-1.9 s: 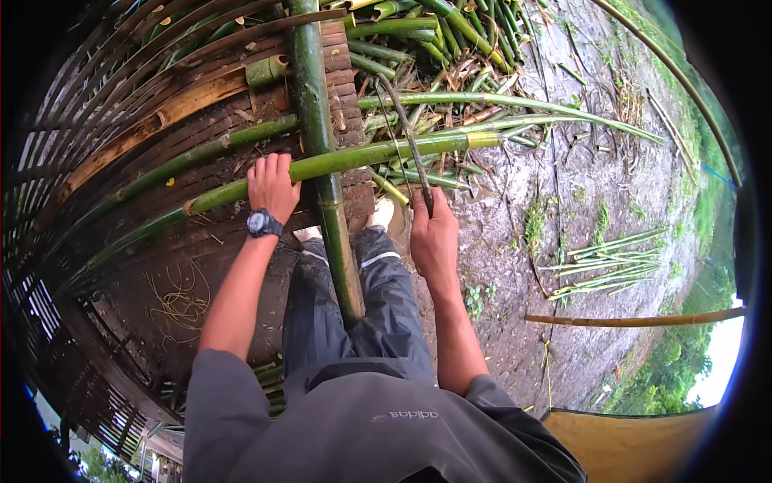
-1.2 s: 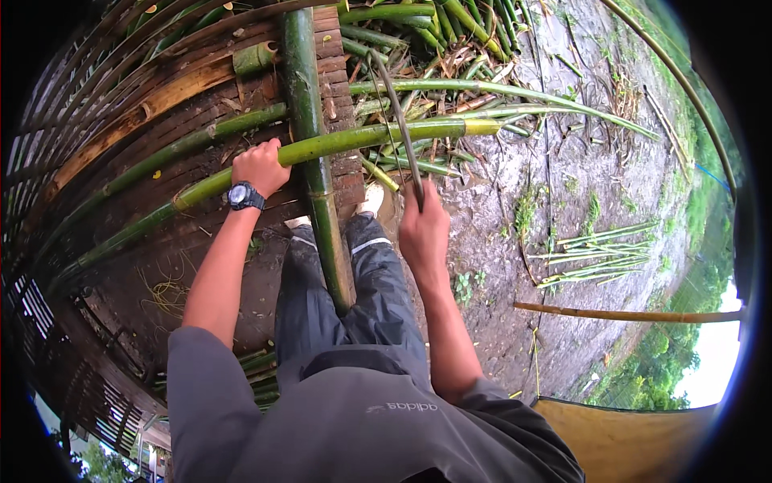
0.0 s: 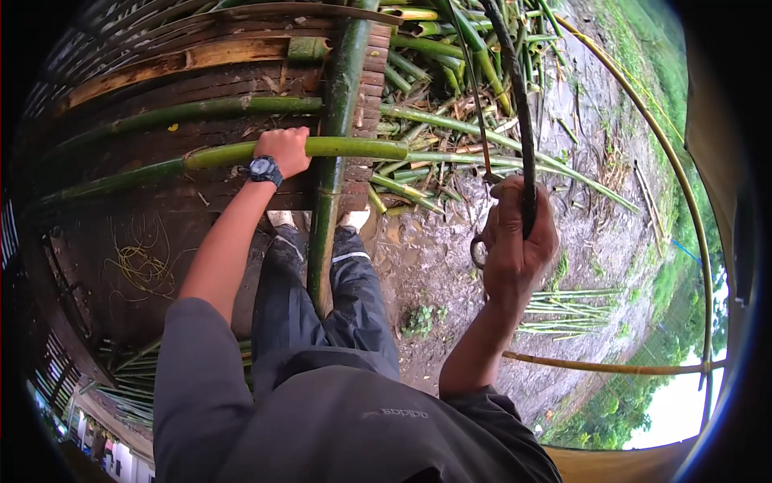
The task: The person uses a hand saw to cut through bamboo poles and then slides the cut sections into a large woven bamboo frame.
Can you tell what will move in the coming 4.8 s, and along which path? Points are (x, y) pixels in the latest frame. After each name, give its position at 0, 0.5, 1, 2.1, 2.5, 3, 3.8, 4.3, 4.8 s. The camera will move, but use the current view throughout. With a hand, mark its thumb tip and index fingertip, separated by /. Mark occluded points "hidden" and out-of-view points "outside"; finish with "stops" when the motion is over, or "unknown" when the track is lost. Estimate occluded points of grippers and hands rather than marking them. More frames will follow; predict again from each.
bow saw: (501, 103) (281, 99) stops
slender green bamboo pole: (223, 155) (180, 197) (164, 191) (211, 213) (147, 329) (220, 323) (211, 362) (195, 356) (180, 358)
left hand: (306, 146)/(301, 136) (325, 205)/(323, 200) (286, 213)/(273, 207) (277, 376)/(303, 345) (129, 336)/(137, 321) (207, 306)/(213, 301) (203, 386)/(213, 380) (197, 369)/(210, 362) (179, 413)/(185, 404)
right hand: (508, 187)/(498, 187) (332, 142)/(326, 127) (394, 218)/(393, 193) (584, 252)/(589, 250) (636, 286)/(642, 282) (730, 221)/(736, 209) (523, 127)/(507, 83) (371, 239)/(345, 210) (278, 325)/(262, 307)

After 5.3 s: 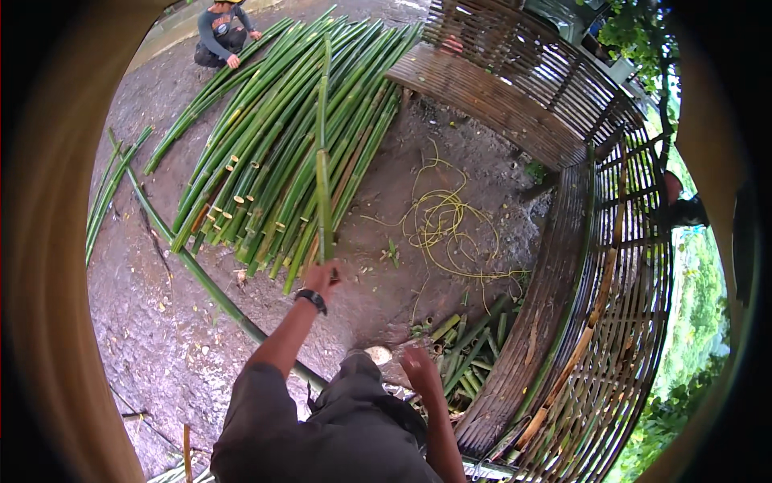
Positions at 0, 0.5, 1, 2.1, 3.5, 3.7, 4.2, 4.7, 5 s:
long thick green bamboo pole: hidden hidden hidden outside outside outside (444, 400) (476, 357) (469, 342)
left hand: (335, 259)/(332, 260) (319, 263)/(315, 258) (420, 330)/(420, 330) (438, 457)/(448, 461) outside/(422, 481) outside (542, 364)/(538, 365) (509, 406)/(503, 408) (533, 349)/(527, 348)
right hand: (404, 357)/(408, 346) (427, 428)/(421, 432) (416, 449)/(410, 450) (404, 466)/(402, 462) outside (481, 475)/(477, 461) outside (452, 455)/(470, 455) outside

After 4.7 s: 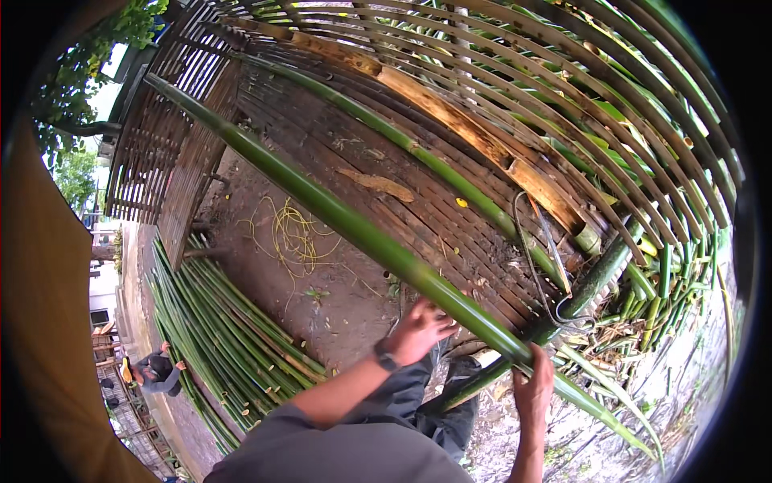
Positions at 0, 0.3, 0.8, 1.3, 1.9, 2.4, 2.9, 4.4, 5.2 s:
bow saw: (545, 260) (545, 260) (545, 260) (545, 260) (545, 260) (555, 268) (603, 340) (573, 380) (558, 383)
long thick green bamboo pole: (404, 263) (397, 254) (404, 229) (417, 216) (467, 269) (459, 246) (495, 256) (511, 320) (514, 329)
left hand: (420, 299)/(448, 289) (363, 208)/(366, 213) (361, 168)/(355, 171) (346, 128)/(326, 138) (486, 274)/(497, 270) (496, 276)/(500, 273) (512, 258)/(518, 250) (525, 324)/(532, 315) (509, 338)/(526, 320)
right hand: (515, 368)/(533, 345) (560, 401)/(583, 369) (561, 390)/(571, 373) (539, 364)/(554, 331) (542, 344)/(558, 320) (576, 309)/(585, 307) (556, 406)/(557, 400) (528, 426)/(523, 425) (525, 420)/(521, 420)

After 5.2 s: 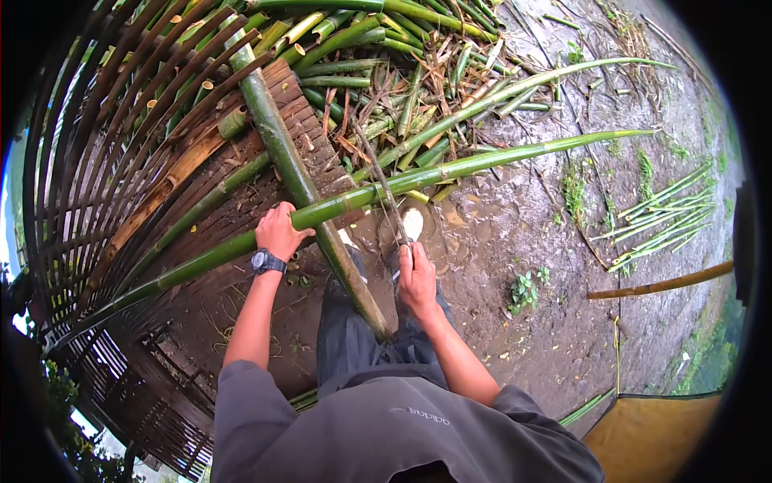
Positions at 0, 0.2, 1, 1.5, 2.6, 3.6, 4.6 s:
bow saw: (382, 187) (384, 193) (383, 207) (371, 209) (347, 159) (346, 148) (344, 143)
long thick green bamboo pole: (314, 215) (301, 226) (303, 229) (302, 231) (298, 226) (300, 219) (297, 214)
left hand: (308, 228)/(289, 209) (285, 239)/(272, 226) (284, 243)/(273, 232) (281, 243)/(272, 229) (285, 240)/(276, 220) (288, 233)/(276, 222) (285, 225)/(273, 212)
right hand: (402, 247)/(404, 249) (408, 258)/(409, 260) (409, 268)/(412, 271) (406, 270)/(410, 273) (376, 207)/(386, 215) (378, 201)/(385, 207) (372, 197)/(379, 202)

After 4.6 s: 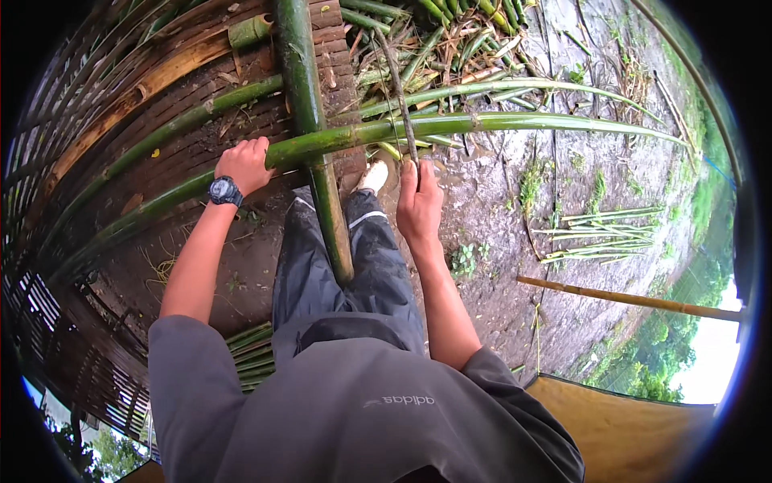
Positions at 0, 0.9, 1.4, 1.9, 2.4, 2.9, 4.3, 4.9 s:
bow saw: (397, 97) (390, 81) (407, 150) (392, 73) (389, 78) (385, 88) (383, 100) (402, 123)
long thick green bamboo pole: (289, 151) (284, 150) (289, 147) (290, 137) (288, 135) (285, 141) (291, 153) (293, 137)
left hand: (272, 161)/(263, 144) (269, 160)/(263, 141) (270, 156)/(257, 144) (272, 152)/(263, 133) (275, 153)/(269, 129) (273, 141)/(263, 135) (280, 161)/(268, 148) (268, 144)/(265, 128)
right hand: (407, 160)/(408, 165) (404, 138)/(403, 145) (427, 217)/(427, 221) (409, 129)/(411, 135) (407, 132)/(410, 144) (399, 150)/(401, 157) (402, 148)/(405, 152) (427, 188)/(425, 198)

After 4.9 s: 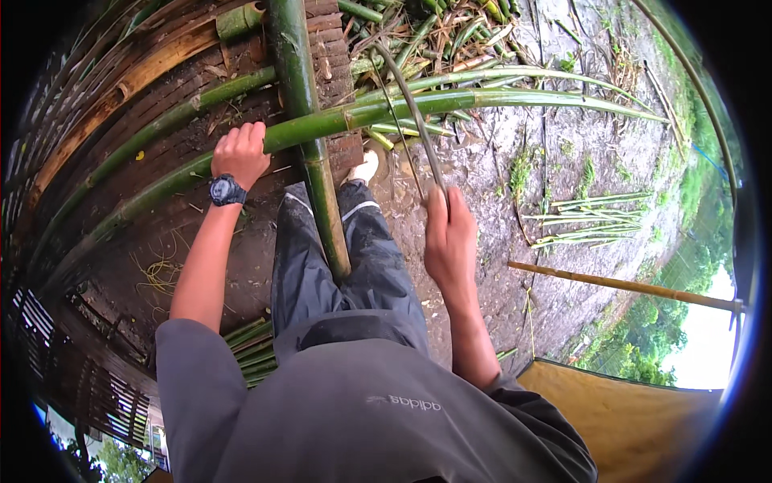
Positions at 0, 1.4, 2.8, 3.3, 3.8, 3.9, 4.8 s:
bow saw: (409, 121) (401, 103) (409, 115) (401, 92) (394, 77) (402, 118) (387, 91)
long thick green bamboo pole: (287, 134) (282, 132) (284, 127) (286, 126) (284, 124) (279, 127) (219, 148)
right hand: (436, 189)/(432, 198) (426, 168)/(426, 174) (435, 178)/(428, 187) (421, 159)/(420, 169) (418, 147)/(415, 157) (421, 181)/(421, 188) (411, 138)/(406, 151)

